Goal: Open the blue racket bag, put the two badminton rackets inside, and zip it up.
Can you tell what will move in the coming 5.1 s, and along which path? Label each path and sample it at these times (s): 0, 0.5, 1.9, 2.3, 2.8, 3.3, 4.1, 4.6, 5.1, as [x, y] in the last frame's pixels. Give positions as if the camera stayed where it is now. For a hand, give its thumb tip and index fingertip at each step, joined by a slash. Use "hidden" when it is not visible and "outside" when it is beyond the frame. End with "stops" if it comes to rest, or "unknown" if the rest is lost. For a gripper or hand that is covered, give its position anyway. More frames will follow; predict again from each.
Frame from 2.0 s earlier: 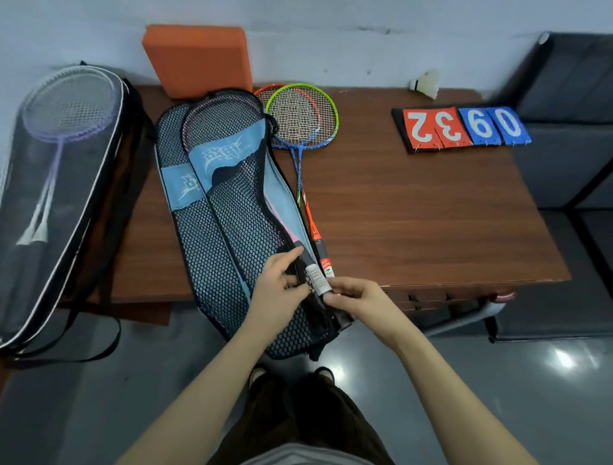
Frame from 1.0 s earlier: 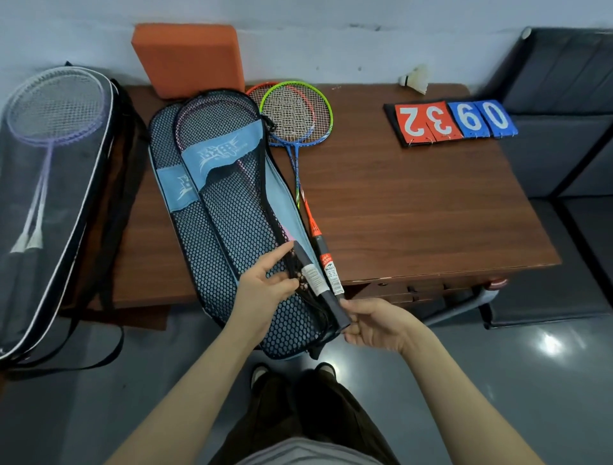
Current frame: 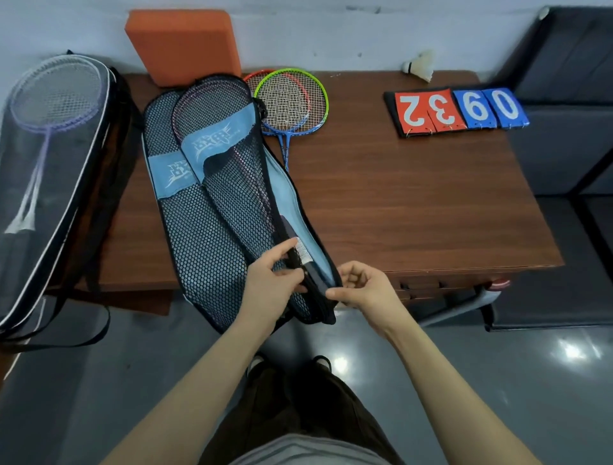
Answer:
blue mesh racket bag: [247, 197] [263, 196] [236, 190] [221, 189] [225, 179] [217, 171] [202, 151] [197, 147] [188, 142]
pair of pink badminton rackets: [251, 184] [263, 182] [238, 174] [228, 176] [227, 174] [217, 171] [203, 151] [198, 149] [190, 144]
left hand: [301, 271]/[299, 236] [333, 258]/[333, 229] [200, 171]/[195, 152] [195, 181]/[189, 171] [221, 123]/[226, 112] [223, 119]/[226, 112] [208, 92]/[211, 96] [197, 88]/[198, 88] [187, 84]/[187, 82]
right hand: [323, 300]/[330, 281] [353, 281]/[352, 269] [260, 192]/[256, 173] [242, 167]/[244, 158] [239, 139]/[240, 136] [222, 121]/[228, 126] [218, 102]/[219, 99] [214, 101]/[209, 93] [205, 90]/[200, 86]

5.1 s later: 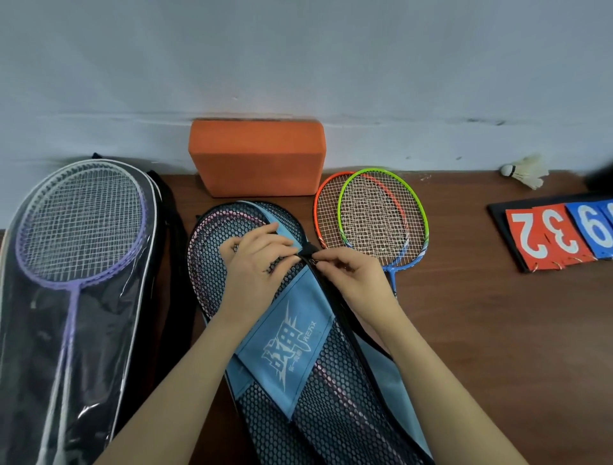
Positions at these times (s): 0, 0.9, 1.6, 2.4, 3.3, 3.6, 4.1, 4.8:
blue mesh racket bag: [311, 357] [322, 387] [303, 383] [344, 403] [371, 428] [383, 441] [393, 395] [367, 380]
pair of pink badminton rackets: [314, 361] [320, 384] [304, 379] [344, 401] [365, 419] [381, 435] [393, 391] [366, 371]
left hand: [296, 256]/[297, 251] [332, 327]/[334, 319] [305, 296]/[306, 292] [353, 342]/[355, 342] [410, 396]/[410, 375] [475, 464]/[462, 453] [468, 383]/[459, 373] [401, 426]/[359, 402]
right hand: [321, 263]/[313, 256] [358, 333]/[352, 335] [372, 374]/[369, 371] [443, 421]/[436, 422] [497, 463]/[492, 463] [496, 463]/outside outside/[567, 464] [483, 395]/[469, 365]

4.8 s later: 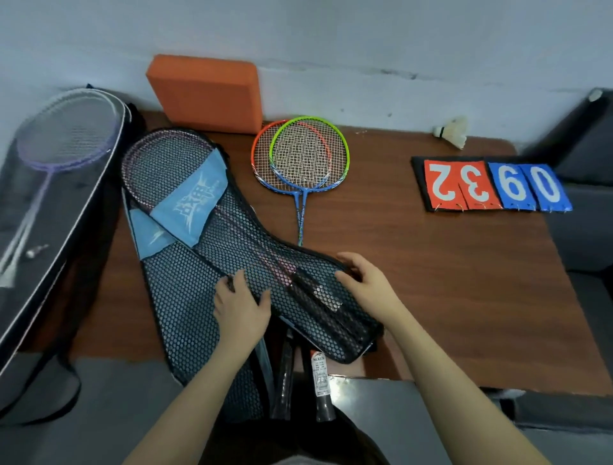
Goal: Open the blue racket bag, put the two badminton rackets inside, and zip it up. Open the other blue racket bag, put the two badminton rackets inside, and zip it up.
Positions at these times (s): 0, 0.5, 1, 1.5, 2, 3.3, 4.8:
blue mesh racket bag: [241, 244] [243, 253] [241, 272] [230, 280] [112, 273] [8, 237] [5, 228]
pair of pink badminton rackets: [241, 237] [241, 242] [234, 259] [224, 260] [112, 247] [10, 212] [18, 216]
blue mesh racket bag: [187, 288] [187, 288] [187, 288] [187, 288] [187, 288] [187, 288] [189, 262]
left hand: [267, 289]/[240, 270] [249, 276]/[220, 246] [246, 292]/[212, 275] [206, 281]/[184, 256] [73, 259]/[56, 226] outside [159, 289]/[145, 264]
right hand: [336, 270]/[336, 252] [298, 259]/[284, 241] [283, 270]/[270, 247] [262, 255]/[252, 230] [144, 245]/[138, 215] [37, 247]/[53, 232] [211, 279]/[215, 257]

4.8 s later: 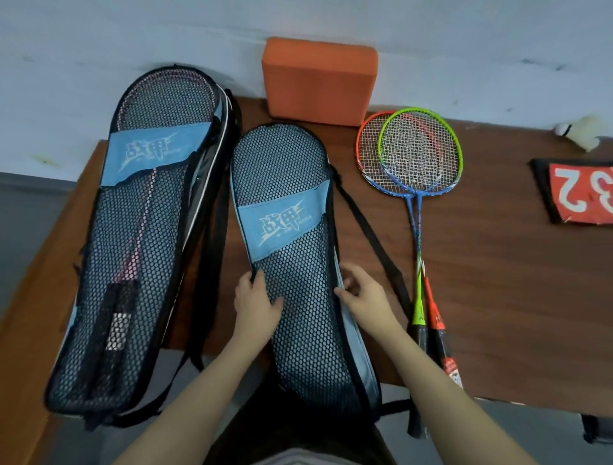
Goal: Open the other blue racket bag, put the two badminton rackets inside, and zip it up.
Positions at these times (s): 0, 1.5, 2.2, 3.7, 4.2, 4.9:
blue mesh racket bag: [297, 264] [259, 254] [276, 261] [284, 281] [282, 281] [312, 274]
green and blue badminton racket: [420, 244] [420, 244] [420, 244] [395, 259] [399, 257] [433, 251]
left hand: [280, 294]/[263, 266] [275, 247]/[284, 223] [275, 258]/[284, 229] [315, 302]/[318, 268] [315, 307]/[319, 275] [345, 285]/[348, 253]
right hand: [337, 288]/[337, 264] [296, 283]/[295, 250] [340, 284]/[344, 275] [361, 341]/[358, 337] [375, 353]/[388, 346] [428, 357]/[434, 340]

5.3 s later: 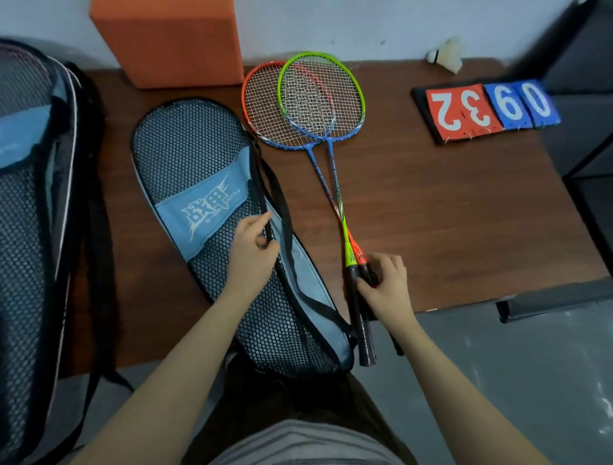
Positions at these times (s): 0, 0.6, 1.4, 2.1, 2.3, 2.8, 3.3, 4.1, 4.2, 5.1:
blue mesh racket bag: [238, 235] [236, 238] [235, 231] [230, 234] [231, 234] [244, 231] [262, 217] [265, 220] [255, 221] [217, 228]
green and blue badminton racket: [339, 197] [343, 196] [340, 199] [339, 210] [340, 209] [360, 206] [378, 241] [309, 229] [295, 228] [249, 237]
orange and blue badminton racket: [329, 192] [327, 198] [336, 205] [330, 218] [329, 217] [354, 213] [364, 250] [308, 238] [300, 237] [293, 240]
left hand: [272, 239]/[270, 208] [256, 225]/[252, 192] [257, 221]/[254, 190] [241, 220]/[234, 184] [239, 216]/[233, 182] [248, 194]/[240, 161] [273, 173]/[259, 143] [277, 212]/[278, 176] [267, 212]/[269, 174] [233, 229]/[233, 196]
right hand: [356, 279]/[362, 259] [342, 222]/[345, 203] [345, 218]/[346, 203] [334, 215]/[327, 182] [336, 218]/[330, 182] [352, 212]/[350, 180] [376, 246]/[364, 225] [310, 242]/[305, 223] [296, 243]/[292, 224] [271, 230]/[268, 225]

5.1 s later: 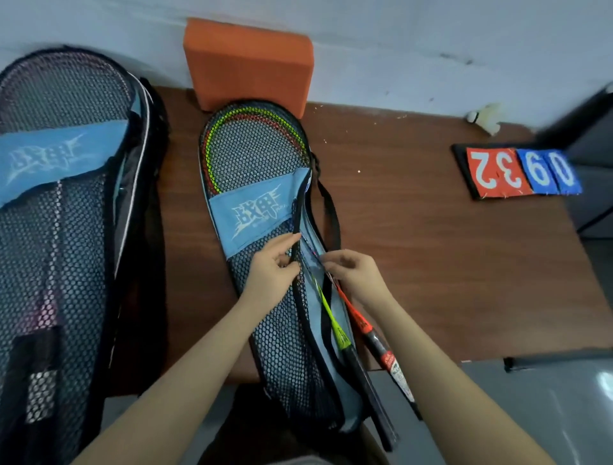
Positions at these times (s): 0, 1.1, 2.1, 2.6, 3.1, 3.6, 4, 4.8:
blue mesh racket bag: [280, 261] [309, 309] [303, 324] [311, 320] [331, 331] [348, 346] [349, 346] [365, 299]
green and blue badminton racket: [311, 273] [342, 315] [304, 298] [311, 299] [323, 299] [327, 301] [332, 305] [345, 279]
orange and blue badminton racket: [326, 270] [343, 301] [322, 311] [331, 312] [349, 314] [356, 323] [361, 335] [372, 294]
left hand: [295, 263]/[299, 232] [357, 356]/[336, 327] [346, 365]/[325, 328] outside/[372, 404] [401, 463]/[384, 425] outside/[394, 432] [415, 458]/[417, 424] [420, 371]/[409, 337]
right hand: [327, 267]/[323, 261] [408, 409]/[402, 393] [380, 439]/[363, 419] [390, 430]/[368, 411] [411, 424]/[380, 402] [409, 423]/[402, 427] [413, 419]/[420, 424] [451, 373]/[454, 366]

